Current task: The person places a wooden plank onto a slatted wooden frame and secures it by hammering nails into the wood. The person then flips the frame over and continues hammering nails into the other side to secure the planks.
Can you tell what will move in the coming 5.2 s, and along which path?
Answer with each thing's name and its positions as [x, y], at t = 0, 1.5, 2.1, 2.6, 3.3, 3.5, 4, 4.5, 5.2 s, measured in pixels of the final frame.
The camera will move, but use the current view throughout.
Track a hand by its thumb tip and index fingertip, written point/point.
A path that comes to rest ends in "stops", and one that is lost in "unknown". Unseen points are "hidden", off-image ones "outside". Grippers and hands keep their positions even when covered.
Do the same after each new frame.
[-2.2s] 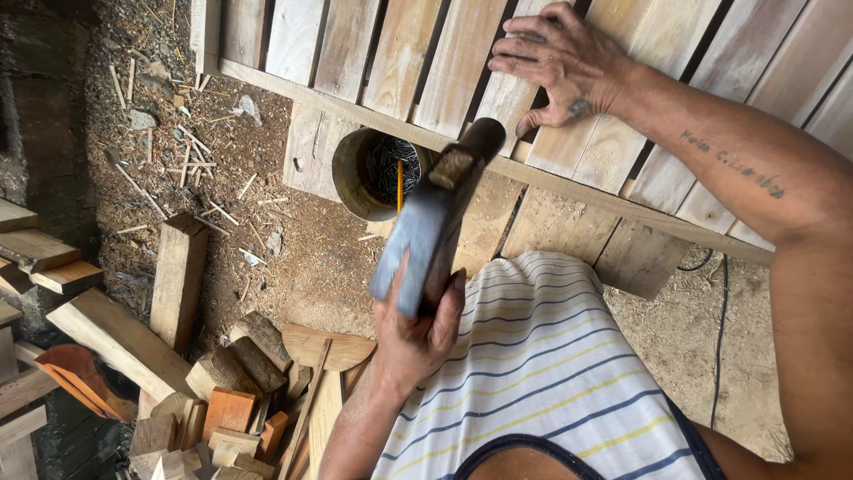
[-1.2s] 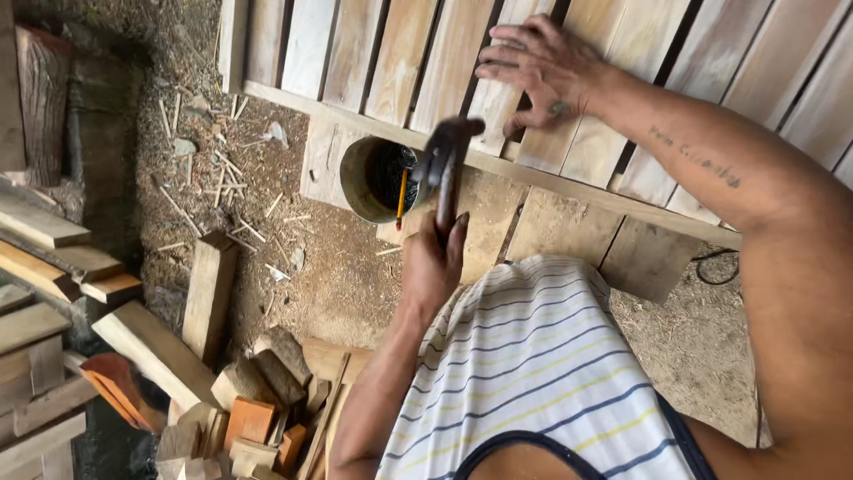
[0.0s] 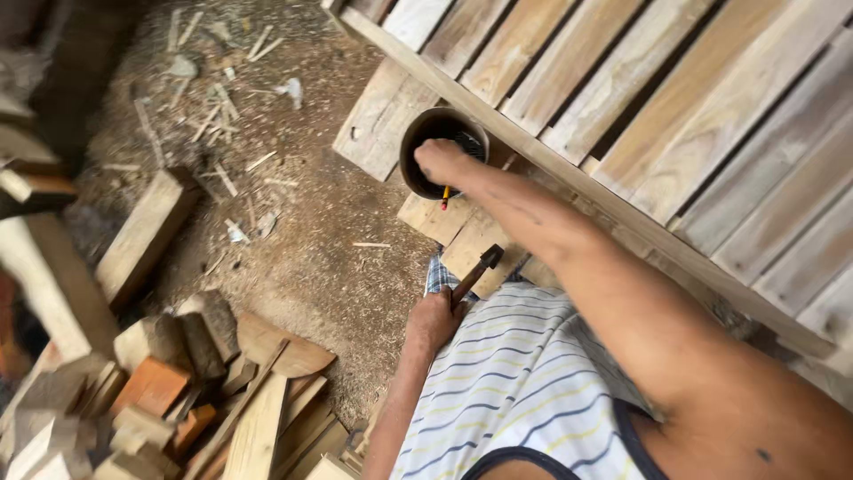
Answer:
claw hammer: [475, 276] [603, 220] [541, 220] [524, 208] [530, 221] [537, 222] [597, 212] [558, 192] [565, 200]
left hand: [462, 299]/[445, 295] [594, 262]/[577, 252] [551, 249]/[537, 260] [536, 245]/[520, 258] [544, 255]/[526, 268] [551, 258]/[533, 270] [594, 264]/[588, 256] [563, 243]/[547, 248] [555, 251]/[540, 250]
right hand: [422, 168]/[422, 167] [613, 177]/[599, 182] [590, 180]/[590, 180] [588, 183]/[589, 182] [619, 189]/[608, 122] [613, 195]/[605, 121] [605, 194]/[602, 121] stops

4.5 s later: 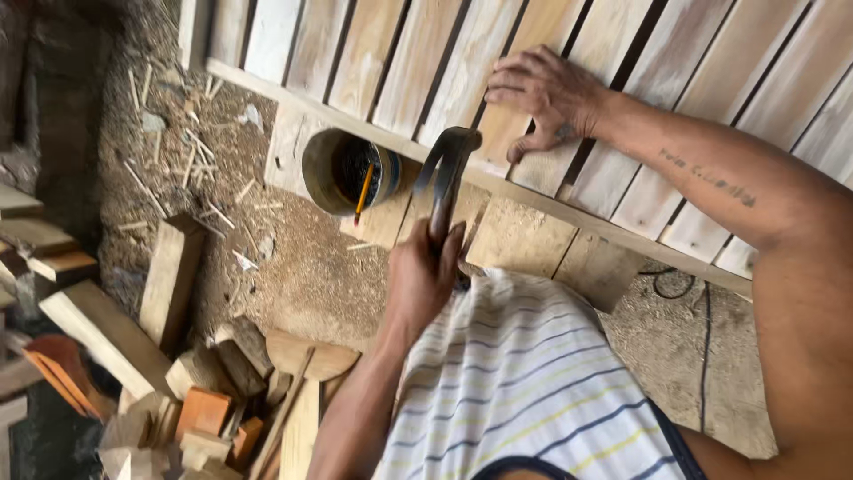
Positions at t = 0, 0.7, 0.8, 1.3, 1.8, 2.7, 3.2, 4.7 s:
claw hammer: [446, 187] [466, 188] [454, 224] [432, 255] [445, 266] [434, 241] [469, 201] [445, 243]
left hand: [460, 236]/[451, 243] [466, 241]/[456, 242] [465, 251]/[462, 242] [442, 276]/[433, 283] [448, 295]/[438, 298] [448, 271]/[440, 260] [474, 237]/[457, 250] [462, 278]/[453, 292]
right hand: [518, 164]/[495, 96] [520, 164]/[496, 94] [522, 161]/[499, 90] [418, 179]/[408, 164] [354, 180]/[354, 179] [620, 96]/[616, 91] [559, 158]/[560, 152] [570, 167]/[540, 89]

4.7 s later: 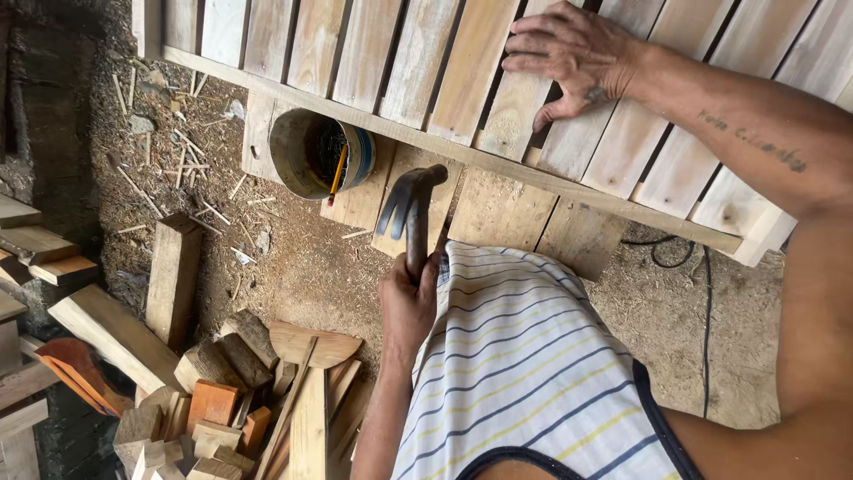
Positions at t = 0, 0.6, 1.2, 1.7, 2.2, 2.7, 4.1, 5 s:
claw hammer: [416, 220] [423, 215] [432, 200] [442, 211] [463, 248] [475, 182] [441, 252] [438, 241]
left hand: [435, 254]/[427, 270] [440, 254]/[435, 260] [449, 243]/[440, 249] [460, 250]/[456, 245] [480, 255]/[471, 247] [473, 236]/[466, 237] [447, 283]/[440, 279] [449, 274]/[442, 274]
right hand: [541, 136]/[503, 56] [544, 141]/[505, 63] [545, 143]/[506, 64] [549, 142]/[513, 67] [542, 126]/[503, 69] [543, 133]/[510, 58] [326, 164]/[327, 160] [613, 111]/[613, 103]

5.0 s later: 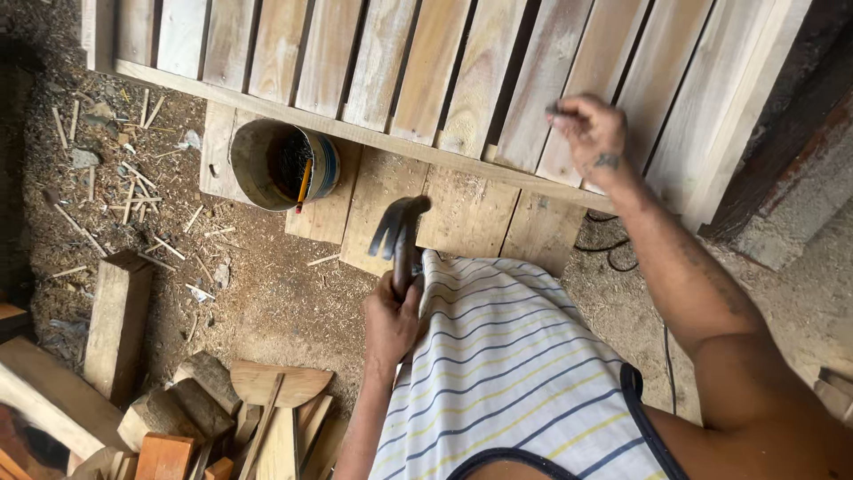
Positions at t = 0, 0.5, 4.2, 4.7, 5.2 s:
claw hammer: [404, 243] [480, 193] [506, 236] [430, 236] [396, 251]
left hand: [416, 273]/[410, 276] [485, 234]/[466, 240] [479, 260]/[476, 233] [407, 266]/[401, 256] [384, 280]/[369, 267]
right hand: [552, 113]/[551, 107] [520, 154]/[512, 154] [517, 45]/[550, 33] [536, 37]/outside [293, 178]/[293, 176]

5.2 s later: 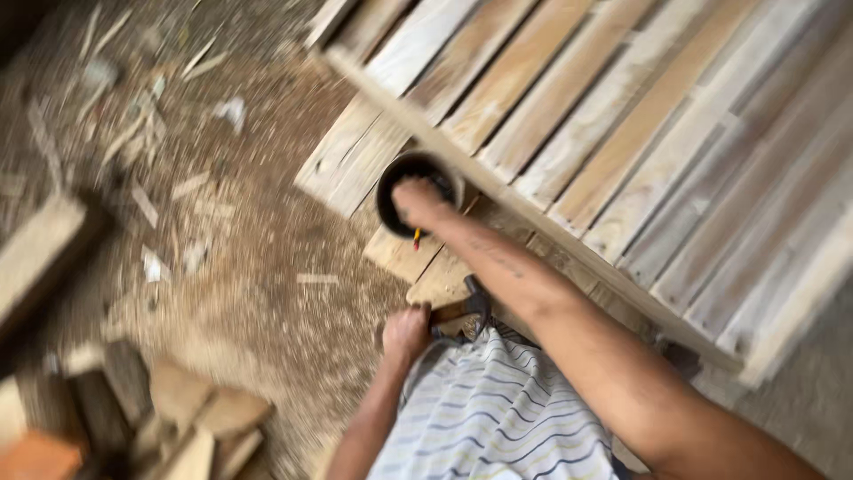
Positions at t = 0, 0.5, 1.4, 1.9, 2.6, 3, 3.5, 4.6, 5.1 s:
claw hammer: [457, 309] [421, 312] [424, 291] [456, 305] [628, 88] [694, 64] [694, 71] [377, 247] [517, 315]
small bucket of nails: [418, 193] [418, 193] [418, 193] [418, 193] [418, 193] [418, 193] [418, 193] [435, 219] [602, 420]
thin metal nail: hidden hidden hidden [615, 225] [717, 59] [696, 72] hidden hidden hidden
left hand: [435, 334]/[422, 315] [395, 324]/[391, 315] [403, 300]/[400, 296] [442, 339]/[432, 342] [632, 140]/[610, 136] [672, 106]/[675, 54] [655, 118]/[663, 69] [397, 276]/[390, 286] [539, 349]/[529, 354]
right hand: [405, 209]/[402, 206] [410, 210]/[412, 212] [462, 203]/[453, 206] [613, 223]/[612, 223] [694, 70]/[694, 66] [675, 82]/[678, 76] [668, 89]/[664, 95] [454, 225]/[464, 232] [618, 413]/[620, 418]

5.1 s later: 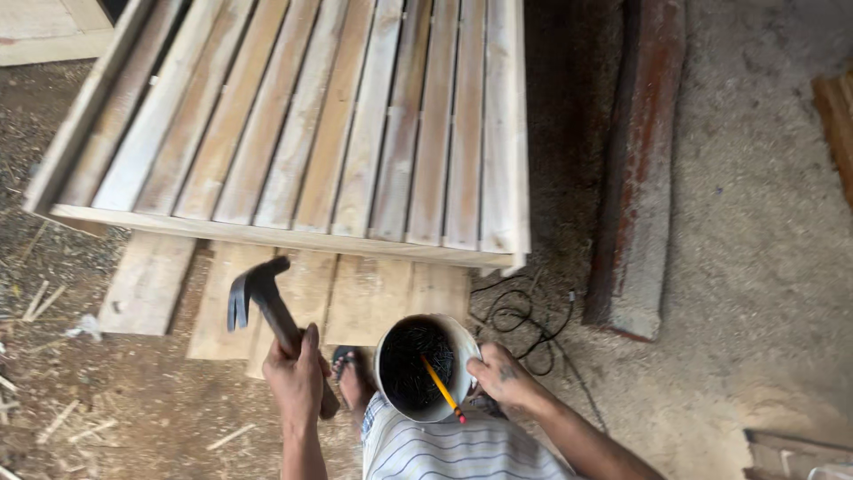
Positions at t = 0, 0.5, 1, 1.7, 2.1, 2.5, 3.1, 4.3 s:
claw hammer: [276, 317] [443, 256] [473, 163] [460, 129] [422, 78] [413, 55] [381, 29] [373, 57]
small bucket of nails: [426, 367] [594, 278] [616, 144] [488, 4] [480, 3] stops
thin metal nail: hidden hidden hidden hidden hidden hidden [341, 35] [355, 10]
left hand: [314, 334]/[314, 345] [470, 265]/[464, 271] [491, 170]/[484, 180] [479, 131]/[470, 146] [449, 80]/[439, 93] [432, 48]/[420, 63] [404, 22]/[379, 37] [390, 55]/[366, 61]
right hand: [467, 361]/[478, 365] [619, 297]/[621, 310] [648, 173]/[647, 181] [502, 20]/[501, 30] outside outside/[372, 2] [345, 28]/[340, 28] [475, 12]/[469, 15]

